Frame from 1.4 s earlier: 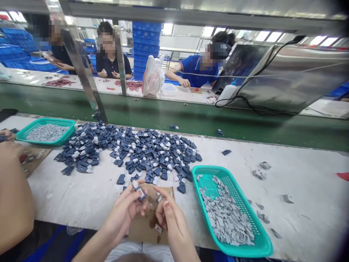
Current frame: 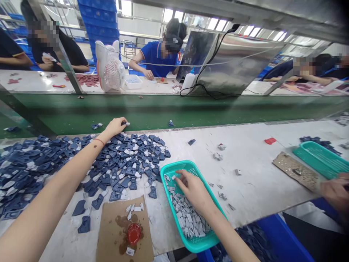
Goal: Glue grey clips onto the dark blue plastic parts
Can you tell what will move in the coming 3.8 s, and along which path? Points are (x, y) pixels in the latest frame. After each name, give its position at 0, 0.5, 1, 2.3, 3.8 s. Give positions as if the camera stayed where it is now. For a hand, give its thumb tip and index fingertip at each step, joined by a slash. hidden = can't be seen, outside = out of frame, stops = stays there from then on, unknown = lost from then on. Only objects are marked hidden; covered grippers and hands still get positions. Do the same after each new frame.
dark blue plastic part: (125, 124) (101, 163) (74, 223) (87, 254) outside
small grey clip: hidden hidden (168, 178) (124, 235) outside
left hand: (129, 122)/(129, 122) (106, 157)/(112, 153) (89, 213)/(96, 200) (94, 249)/(99, 237) outside/(102, 254)
right hand: (177, 177)/(174, 175) (175, 177)/(170, 179) (170, 177)/(170, 178) (125, 234)/(125, 240) (101, 247)/(97, 243)

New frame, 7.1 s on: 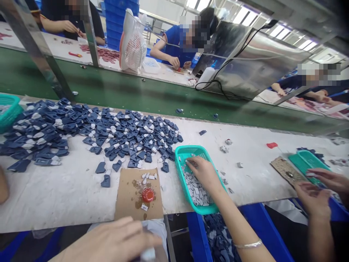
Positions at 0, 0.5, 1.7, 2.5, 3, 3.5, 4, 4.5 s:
dark blue plastic part: hidden (117, 212) (125, 206) (122, 209) (128, 208) (142, 198) (116, 119) (115, 95)
small grey clip: (187, 161) (161, 186) (141, 200) (132, 209) (137, 208) (144, 201) hidden hidden
right hand: (188, 161)/(185, 161) (165, 184)/(165, 185) (141, 202)/(142, 203) (132, 211)/(132, 211) (135, 196)/(125, 193) (156, 188)/(141, 176) (198, 157)/(193, 157) (195, 158)/(191, 159)

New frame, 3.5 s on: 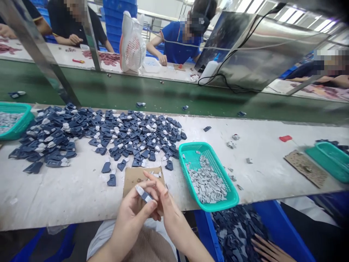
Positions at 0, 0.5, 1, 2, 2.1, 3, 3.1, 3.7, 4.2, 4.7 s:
dark blue plastic part: (145, 195) (117, 121) (117, 98) (94, 100) stops
dark blue plastic part: (141, 104) (141, 104) (141, 104) (133, 113) (134, 136) (119, 206) (119, 208) (125, 204) (129, 203) (125, 205)
small grey clip: hidden hidden hidden (196, 159) (194, 159) (152, 194) (151, 191) (149, 194) (147, 199) (140, 200)
left hand: (155, 196)/(153, 182) (126, 123)/(121, 115) (122, 100)/(119, 97) (133, 117)/(131, 116) (136, 139)/(132, 135) (129, 196)/(126, 196) (128, 196)/(127, 198) (133, 201)/(136, 194) (141, 201)/(138, 195) (141, 202)/(138, 194)
right hand: (159, 186)/(145, 175) (204, 154)/(198, 155) (200, 156)/(196, 157) (197, 161)/(193, 159) (194, 163)/(191, 160) (155, 192)/(150, 195) (155, 192)/(151, 195) (154, 193)/(149, 197) (149, 198)/(147, 196) (140, 203)/(139, 199)

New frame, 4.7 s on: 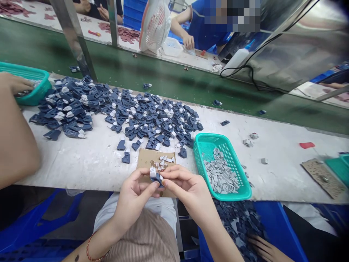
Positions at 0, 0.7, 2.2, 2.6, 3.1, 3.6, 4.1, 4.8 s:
dark blue plastic part: (156, 177) (160, 174) hidden (112, 64) (112, 64) hidden hidden hidden
dark blue plastic part: (147, 86) (147, 86) (121, 79) (156, 77) hidden hidden hidden hidden
dark blue plastic part: (217, 103) (217, 103) (217, 103) (217, 103) (203, 86) (197, 77) (166, 137) (148, 172)
small grey clip: hidden hidden hidden hidden hidden hidden (185, 168) (167, 175)
left hand: (161, 180)/(156, 173) (164, 178)/(165, 164) (124, 79)/(123, 79) (156, 79)/(155, 80) (193, 95)/(189, 97) (190, 81)/(189, 83) (159, 143)/(158, 141) (150, 174)/(149, 171)
right hand: (162, 180)/(160, 176) (162, 167)/(154, 156) (212, 150)/(205, 150) (206, 148)/(199, 149) (208, 149)/(200, 150) (209, 150)/(204, 151) (189, 167)/(187, 170) (171, 175)/(170, 180)

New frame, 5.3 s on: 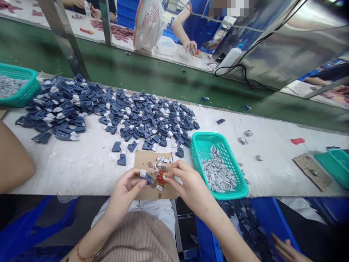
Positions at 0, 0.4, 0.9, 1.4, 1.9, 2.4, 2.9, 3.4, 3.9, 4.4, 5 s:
dark blue plastic part: (146, 177) (155, 179) (156, 181) (159, 187) (157, 181) (141, 151) (131, 86) (125, 86) (120, 86) stops
dark blue plastic part: (205, 98) (205, 98) (205, 98) (205, 98) (205, 98) (205, 98) (205, 98) (187, 81) (194, 74) (185, 122) (141, 167)
small grey clip: (164, 177) (171, 177) (162, 183) (165, 192) (165, 186) hidden hidden hidden hidden hidden hidden
left hand: (148, 178)/(148, 175) (156, 180)/(156, 175) (160, 185)/(158, 177) (162, 189)/(163, 182) (168, 194)/(166, 177) (159, 152)/(149, 137) (146, 86)/(142, 81) (166, 90)/(165, 85) (175, 83)/(175, 80) (170, 126)/(167, 117) (140, 164)/(138, 157)
right hand: (169, 176)/(166, 180) (170, 177)/(171, 178) (162, 185)/(163, 184) (171, 181)/(162, 179) (169, 177)/(155, 169) (216, 156)/(207, 154) (207, 155)/(198, 155) (204, 158)/(198, 156) (204, 154)/(199, 152) (206, 150)/(199, 151) (210, 154)/(202, 150)

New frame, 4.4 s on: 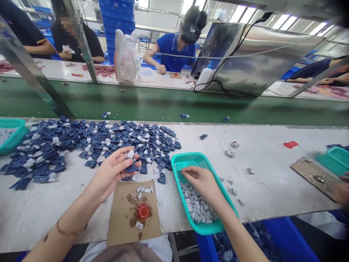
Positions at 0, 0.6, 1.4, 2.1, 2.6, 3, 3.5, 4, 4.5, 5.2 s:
dark blue plastic part: (130, 162) (104, 207) (114, 219) (116, 217) (125, 217) (133, 218) (130, 222) (130, 221) (124, 213) (95, 135)
small grey clip: hidden (184, 176) (138, 212) (136, 209) (137, 214) (126, 229) (120, 234) (124, 235) (125, 222) hidden
left hand: (133, 158)/(133, 148) (106, 203)/(108, 192) (110, 224)/(110, 217) (111, 222)/(110, 216) (116, 224)/(116, 214) (122, 228)/(118, 218) (121, 233)/(115, 225) (121, 231)/(120, 225) (131, 224)/(127, 210) (103, 135)/(98, 130)
right hand: (184, 172)/(179, 172) (189, 175)/(182, 171) (140, 210)/(138, 212) (139, 209)/(137, 214) (139, 214)/(136, 216) (125, 230)/(126, 228) (119, 238)/(119, 234) (125, 218)/(116, 211) (129, 209)/(120, 200) (198, 184)/(191, 185)

